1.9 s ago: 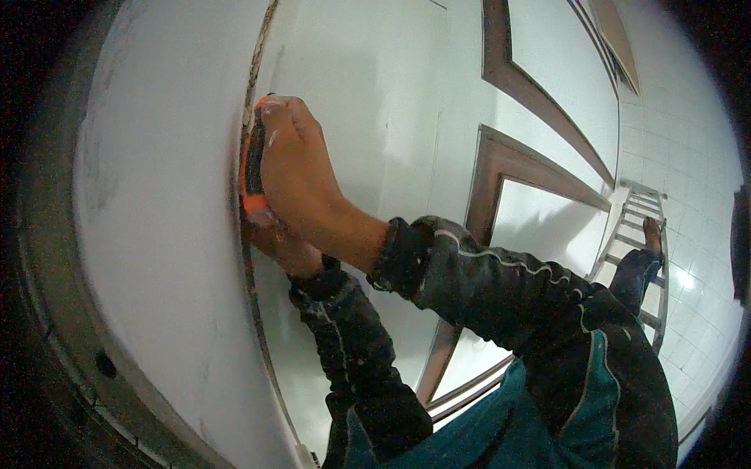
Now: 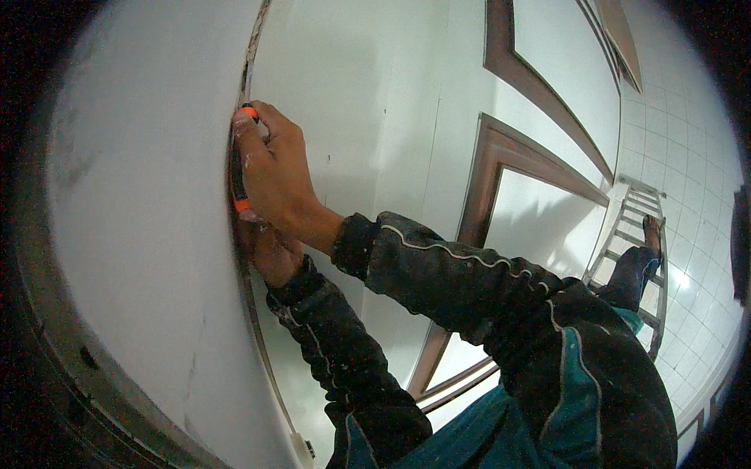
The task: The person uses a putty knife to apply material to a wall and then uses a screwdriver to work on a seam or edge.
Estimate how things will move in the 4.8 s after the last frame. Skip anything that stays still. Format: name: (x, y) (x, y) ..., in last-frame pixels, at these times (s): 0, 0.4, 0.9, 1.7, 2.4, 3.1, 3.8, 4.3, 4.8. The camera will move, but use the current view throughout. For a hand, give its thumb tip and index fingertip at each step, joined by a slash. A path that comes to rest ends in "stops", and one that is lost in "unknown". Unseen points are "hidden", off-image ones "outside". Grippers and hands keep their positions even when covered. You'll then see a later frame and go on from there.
orange and black screwdriver: (244, 135) (297, 66) (466, 233) (608, 266) (603, 294) (602, 285) (617, 304) (586, 334) (564, 340)
metal screwdriver shaft: (249, 84) (308, 10) (424, 193) (589, 221) (582, 259) (582, 239) (599, 288) (559, 336) (546, 339)
right hand: (245, 118)/(243, 129) (303, 52)/(293, 60) (466, 254)/(456, 214) (603, 279)/(603, 250) (619, 296)/(584, 291) (615, 288)/(583, 278) (620, 304)/(619, 310) (582, 334)/(586, 327) (561, 339)/(568, 339)

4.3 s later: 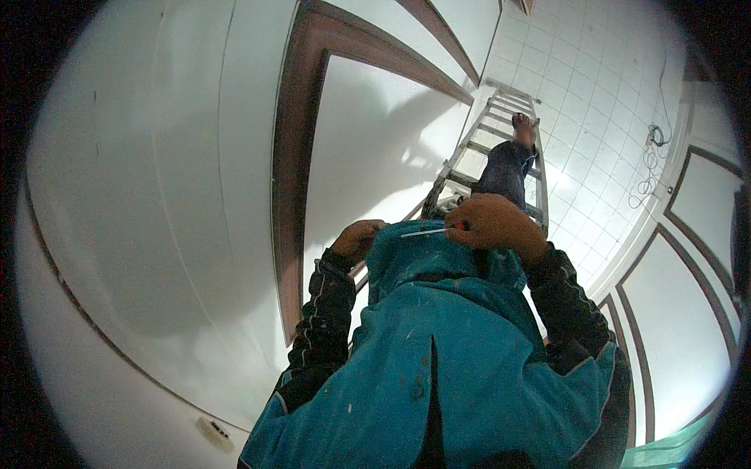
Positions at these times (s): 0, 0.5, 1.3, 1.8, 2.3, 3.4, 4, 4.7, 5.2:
orange and black screwdriver: (458, 227) (431, 236) (480, 238) (447, 239) (429, 241) (463, 231) (441, 246) (435, 249) (444, 243)
metal screwdriver shaft: (424, 232) (409, 236) (431, 234) (415, 240) (406, 237) (419, 238) (409, 244) stops
left hand: (388, 237)/(394, 237) (384, 236)/(385, 238) (371, 240)/(382, 241) (385, 247)/(389, 242) (391, 240)/(390, 235) (393, 254)/(396, 246) (391, 246)/(391, 247) stops
right hand: (451, 227)/(455, 220) (427, 235)/(437, 233) (464, 233)/(465, 249) (440, 240)/(444, 242) (424, 243)/(439, 242) (452, 232)/(461, 232) (436, 254)/(446, 249) (431, 256)/(432, 244) (439, 249)/(435, 242)

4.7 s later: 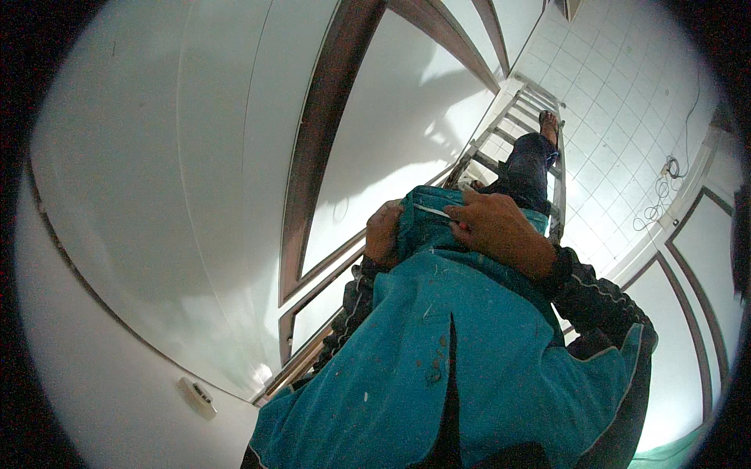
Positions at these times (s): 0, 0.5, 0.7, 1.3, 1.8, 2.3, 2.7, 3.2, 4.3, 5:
orange and black screwdriver: (462, 223) (473, 219) (476, 217) (457, 208) (464, 210) (485, 217) (503, 208) (494, 183) (484, 170) (490, 215)
metal screwdriver shaft: (432, 211) (436, 208) (441, 208) (435, 203) (438, 203) (441, 210) (473, 206) (466, 166) (489, 121) hidden
left hand: (409, 213)/(408, 205) (415, 213)/(416, 206) (400, 203)/(414, 201) (412, 208)/(416, 207) (420, 210)/(418, 199) (425, 211)/(426, 207) (402, 211)/(401, 210) (437, 177)/(439, 162) (472, 146)/(495, 152) (499, 241)/(494, 205)
right hand: (458, 229)/(460, 218) (468, 224)/(463, 216) (472, 224)/(467, 215) (468, 212)/(460, 200) (458, 216)/(456, 203) (465, 207)/(464, 219) (497, 208)/(511, 212) (489, 186)/(488, 187) (491, 181)/(481, 160) (562, 144)/(552, 181)

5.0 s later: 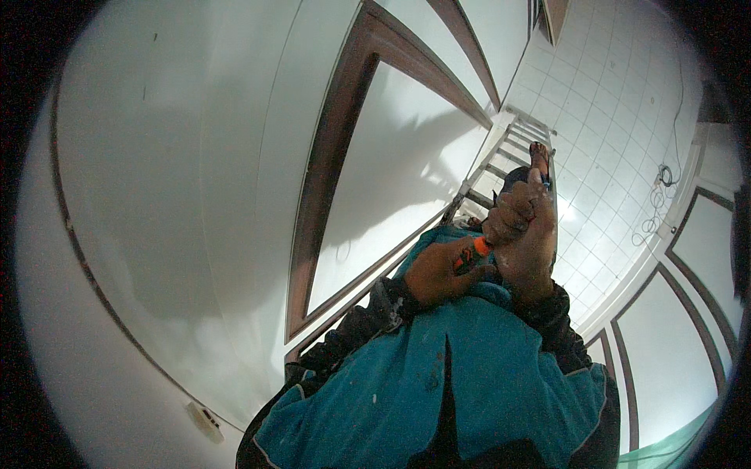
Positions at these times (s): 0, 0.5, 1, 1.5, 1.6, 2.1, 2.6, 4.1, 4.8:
orange and black screwdriver: (476, 250) (463, 255) (409, 265) (383, 222) (380, 222) (396, 235) (401, 242) (451, 232) (425, 159)
metal screwdriver shaft: hidden hidden hidden (474, 235) (463, 253) (440, 222) (437, 232) (469, 231) (487, 103)
left hand: (487, 273)/(482, 240) (474, 270)/(463, 256) (426, 286)/(417, 270) (399, 226)/(397, 218) (397, 225)/(393, 218) (416, 249)/(400, 219) (416, 258)/(408, 227) (443, 252)/(447, 222) (449, 173)/(429, 150)
right hand: (536, 176)/(530, 212) (550, 170)/(530, 211) (648, 189)/(621, 209) (468, 233)/(430, 220) (454, 256)/(424, 255) (478, 239)/(446, 212) (487, 240)/(456, 220) (491, 248)/(497, 230) (577, 23)/(506, 9)

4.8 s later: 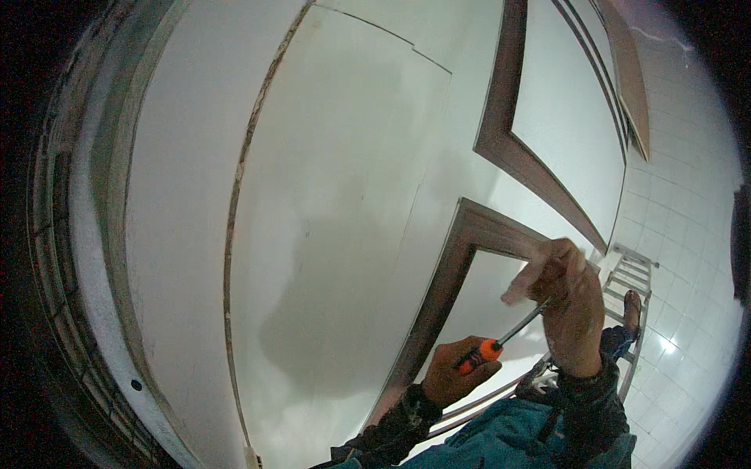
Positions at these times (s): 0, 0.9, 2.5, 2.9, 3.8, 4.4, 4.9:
orange and black screwdriver: (486, 352) (382, 260) (249, 192) (248, 198) (249, 220) (251, 190) (250, 209)
metal screwdriver shaft: (523, 322) (369, 192) (253, 151) stops
left hand: (500, 364)/(492, 344) (390, 299)/(357, 271) (245, 264)/(240, 247) (250, 263)/(246, 244) (268, 269)/(253, 231) (261, 249)/(251, 220) (252, 252)/(249, 230)
right hand: (584, 258)/(535, 253) (368, 281)/(368, 231) (248, 178)/(261, 146) (248, 185)/(261, 149) (254, 168)/(248, 169) (253, 167)/(258, 150) (254, 177)/(262, 145)

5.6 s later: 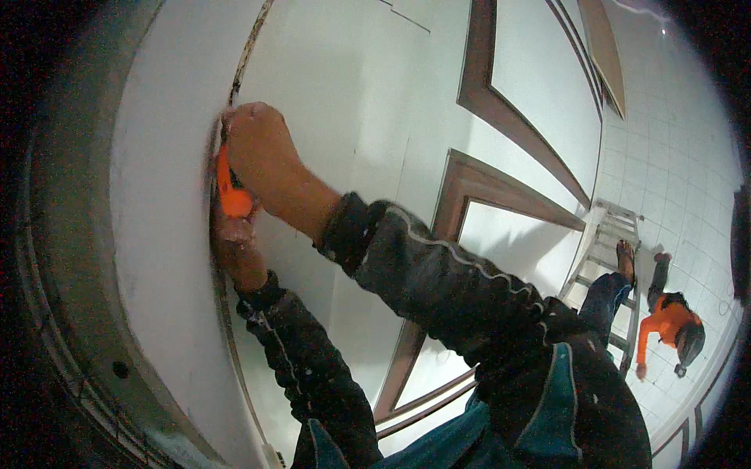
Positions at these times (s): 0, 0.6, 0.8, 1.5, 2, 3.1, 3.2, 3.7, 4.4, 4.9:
orange and black screwdriver: (231, 176) (234, 176) (236, 179) (240, 180) (250, 186) (243, 169) (244, 172) (289, 152) (265, 218) (269, 188)
metal screwdriver shaft: (233, 97) (239, 100) (240, 100) (243, 102) (249, 89) (254, 76) (251, 76) (256, 137) (278, 160) (285, 130)
left hand: (189, 238)/(182, 233) (248, 190)/(249, 177) (245, 192)/(245, 177) (236, 193)/(234, 164) (227, 193)/(230, 153) (265, 195)/(238, 158) (268, 189)/(238, 147) (318, 182)/(277, 133) (280, 221)/(271, 188) (288, 188)/(279, 160)
right hand: (216, 143)/(227, 124) (232, 156)/(238, 149) (232, 141)/(238, 144) (238, 128)/(246, 152) (248, 112)/(250, 139) (242, 111)/(241, 129) (248, 106)/(247, 129) (288, 153)/(305, 161) (250, 76)/(272, 53) (258, 47)/(263, 40)

